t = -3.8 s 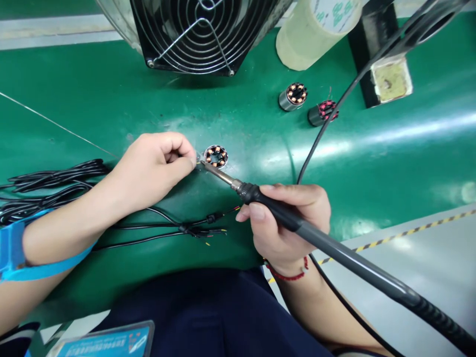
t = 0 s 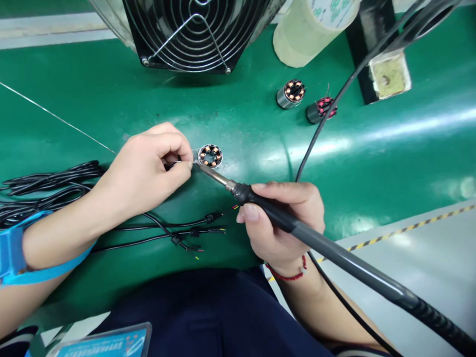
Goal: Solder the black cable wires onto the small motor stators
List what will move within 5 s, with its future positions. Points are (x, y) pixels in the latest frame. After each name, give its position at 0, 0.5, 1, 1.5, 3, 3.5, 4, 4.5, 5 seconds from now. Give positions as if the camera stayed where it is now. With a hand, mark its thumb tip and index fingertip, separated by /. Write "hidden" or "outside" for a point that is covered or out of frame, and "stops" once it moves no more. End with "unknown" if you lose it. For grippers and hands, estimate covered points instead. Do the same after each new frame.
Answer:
soldering iron: (305, 233) (310, 231) (258, 190) (224, 168) (221, 169) (227, 173) (224, 169) (249, 159) (254, 178)
copper-wound motor stator: (210, 157) (210, 157) (208, 156) (207, 157) (205, 162) (212, 163) (208, 158) (234, 155) (163, 101)
bundled black cable: (56, 178) (56, 178) (54, 177) (53, 178) (48, 179) (49, 177) (22, 189) (72, 187) outside
thin silver solder wire: (59, 119) (59, 119) (43, 111) (26, 106) outside outside hidden hidden hidden
left hand: (189, 163)/(185, 173) (189, 162)/(185, 171) (185, 161)/(187, 168) (184, 162)/(188, 166) (197, 160)/(186, 171) (194, 163)/(189, 176) (168, 127)/(157, 116) (42, 184)/(49, 182) (42, 118)/(61, 115)
right hand: (244, 204)/(252, 191) (249, 200)/(259, 184) (217, 165)/(198, 135) (209, 159)/(189, 130) (204, 170)/(191, 132) (208, 162)/(192, 135) (209, 169)/(201, 127) (223, 157)/(232, 123) (221, 163)/(224, 127)

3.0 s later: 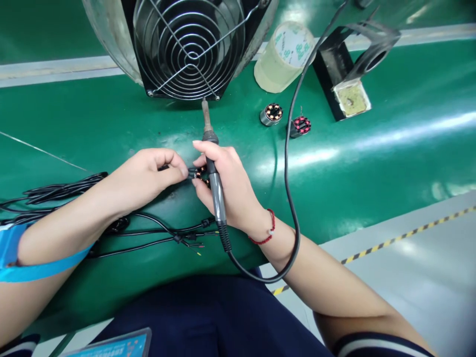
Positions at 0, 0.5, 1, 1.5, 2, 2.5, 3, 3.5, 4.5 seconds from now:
soldering iron: (214, 178) (219, 182) (217, 178) (239, 170) (240, 185) (217, 203) (274, 139) (243, 187) (232, 200)
copper-wound motor stator: (201, 173) (207, 173) (204, 169) (227, 166) (166, 123) stops
copper-wound motor stator: (271, 115) (271, 115) (271, 115) (271, 115) (271, 115) (271, 115) (276, 107) (216, 174) (210, 182)
bundled black cable: (65, 189) (66, 188) (46, 198) (83, 196) outside stops
thin silver solder wire: (48, 154) (44, 136) outside outside outside hidden outside outside outside
left hand: (194, 171)/(185, 181) (191, 174)/(187, 185) (170, 145)/(161, 136) (57, 195)/(61, 192) (70, 141)/(81, 136) (179, 129)/(192, 156) (187, 196)/(172, 203) (181, 184)/(170, 188) (191, 175)/(193, 180)
right hand: (200, 179)/(188, 148) (203, 173)/(190, 151) (205, 178)/(196, 144) (217, 168)/(224, 139) (214, 173)/(214, 146) (198, 183)/(173, 165) (270, 138)/(254, 119) (230, 176)/(217, 152) (205, 195)/(203, 162)

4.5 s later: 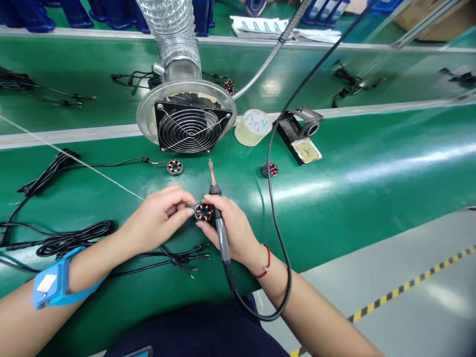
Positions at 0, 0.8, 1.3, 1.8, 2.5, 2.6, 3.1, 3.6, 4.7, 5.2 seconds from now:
soldering iron: (220, 226) (211, 229) (206, 230) (213, 224) (215, 223) (215, 222) (213, 225) (232, 220) (232, 229) (227, 238)
copper-wound motor stator: (204, 211) (196, 217) (195, 217) (199, 212) (201, 213) (201, 212) (200, 213) (207, 209) stops
thin silver solder wire: (74, 159) (119, 173) (131, 188) (141, 201) (47, 165) (46, 151) (49, 138) (26, 135) stops
left hand: (191, 206)/(192, 210) (189, 215)/(184, 225) unknown
right hand: (200, 222)/(199, 197) (194, 225)/(192, 204) (187, 223)/(191, 199) (185, 222)/(197, 194) (198, 219)/(196, 200) (199, 218)/(196, 200) (204, 220)/(193, 203) (216, 215)/(212, 194) (200, 219)/(209, 196) (197, 223)/(200, 203)

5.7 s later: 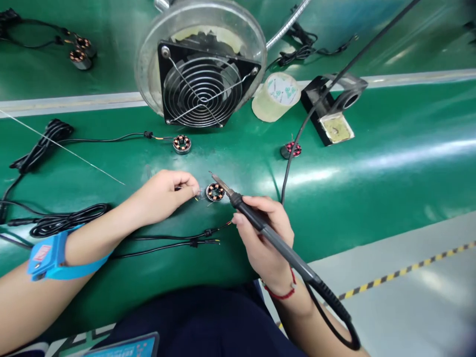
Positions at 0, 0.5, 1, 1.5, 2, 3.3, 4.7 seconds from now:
soldering iron: (274, 238) (290, 245) (285, 242) (287, 241) (266, 219) (235, 197) (286, 247)
bundled black cable: (67, 220) (78, 217) (81, 216) (85, 215) (85, 215) (78, 218) (93, 214)
thin silver solder wire: (63, 148) (96, 161) (103, 163) (107, 163) (108, 162) (99, 155) (109, 177)
right hand: (238, 214)/(241, 203) (238, 219)/(246, 213) (237, 219)/(243, 213) (238, 220)/(246, 211) (228, 194)/(219, 175) (209, 191)/(207, 167) (244, 227)/(251, 220)

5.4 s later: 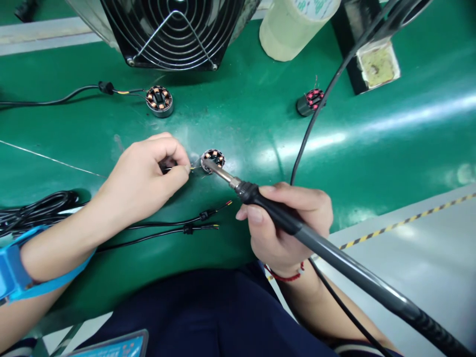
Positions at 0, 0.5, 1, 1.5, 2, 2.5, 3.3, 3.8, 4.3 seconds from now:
soldering iron: (309, 236) (240, 186) (224, 182) (230, 183) (233, 184) (232, 185) (304, 239) (299, 236) (286, 211)
copper-wound motor stator: (213, 161) (210, 163) (207, 163) (206, 170) (209, 168) (207, 162) stops
bundled black cable: (33, 211) (21, 215) (1, 219) outside outside (1, 222) (26, 216) (32, 215) (25, 218)
thin silver solder wire: (52, 159) (40, 156) (2, 151) outside outside (10, 160) (41, 168) (48, 169) (41, 168)
left hand: (185, 168)/(184, 177) (183, 166)/(186, 174) (187, 163)/(186, 172) (183, 163)/(180, 169) (184, 169)/(191, 178) (182, 171)/(184, 179) (185, 169)/(184, 177) stops
right hand: (245, 208)/(256, 195) (208, 169)/(189, 140) (204, 168)/(187, 141) (200, 168)/(184, 139) (201, 169)/(185, 138) (204, 165)/(187, 143) (242, 211)/(253, 201) (240, 212)/(253, 198) (228, 175)/(213, 148)

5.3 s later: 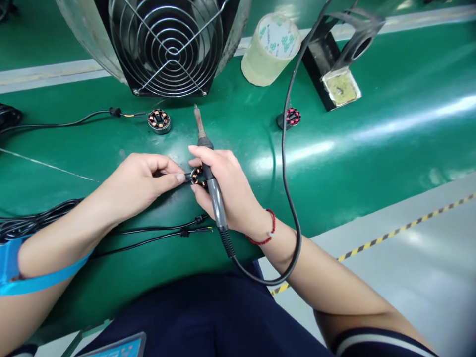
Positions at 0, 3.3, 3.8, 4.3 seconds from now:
soldering iron: (213, 186) (250, 194) (261, 192) (265, 196)
copper-wound motor stator: (199, 176) (157, 144) stops
bundled black cable: (36, 220) (51, 226) stops
bundled black cable: hidden hidden (39, 330) (50, 297)
thin silver solder wire: (51, 166) outside stops
right hand: (198, 184)/(182, 152) (222, 178)/(215, 158) (235, 170)/(227, 150) (234, 174)/(226, 152)

